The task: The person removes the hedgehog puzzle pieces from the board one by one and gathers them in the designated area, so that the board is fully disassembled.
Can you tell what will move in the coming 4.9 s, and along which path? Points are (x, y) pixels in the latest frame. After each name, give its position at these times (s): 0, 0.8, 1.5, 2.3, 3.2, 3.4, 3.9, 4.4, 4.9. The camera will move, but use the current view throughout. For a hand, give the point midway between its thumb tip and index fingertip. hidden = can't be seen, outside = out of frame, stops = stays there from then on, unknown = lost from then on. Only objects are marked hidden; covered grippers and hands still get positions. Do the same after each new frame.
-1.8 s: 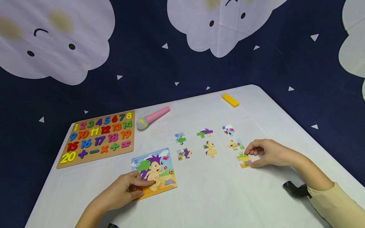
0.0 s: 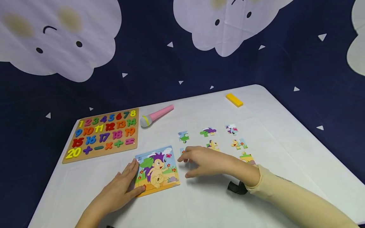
beige hedgehog belly puzzle piece: (159, 182) (159, 182) (159, 182) (158, 181) (158, 180) (158, 180) (166, 177) (182, 170) (196, 162)
right hand: (183, 170) (163, 182) (161, 183) (157, 184) (157, 184) (157, 183) (166, 179) (184, 173) (198, 164)

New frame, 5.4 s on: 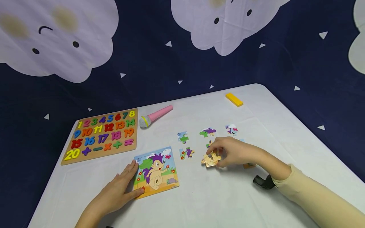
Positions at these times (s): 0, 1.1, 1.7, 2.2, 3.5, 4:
beige hedgehog belly puzzle piece: (212, 160) (219, 167) stops
right hand: (213, 162) (221, 168) (222, 169) (221, 168) (160, 180) (146, 183)

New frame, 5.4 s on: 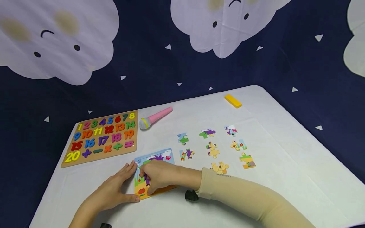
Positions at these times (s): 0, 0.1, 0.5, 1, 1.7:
puzzle piece with red rock and purple spines: (143, 188) (143, 188) (143, 187) (159, 176) (185, 171)
right hand: (145, 188) (145, 188) (146, 188) (160, 176) (187, 172)

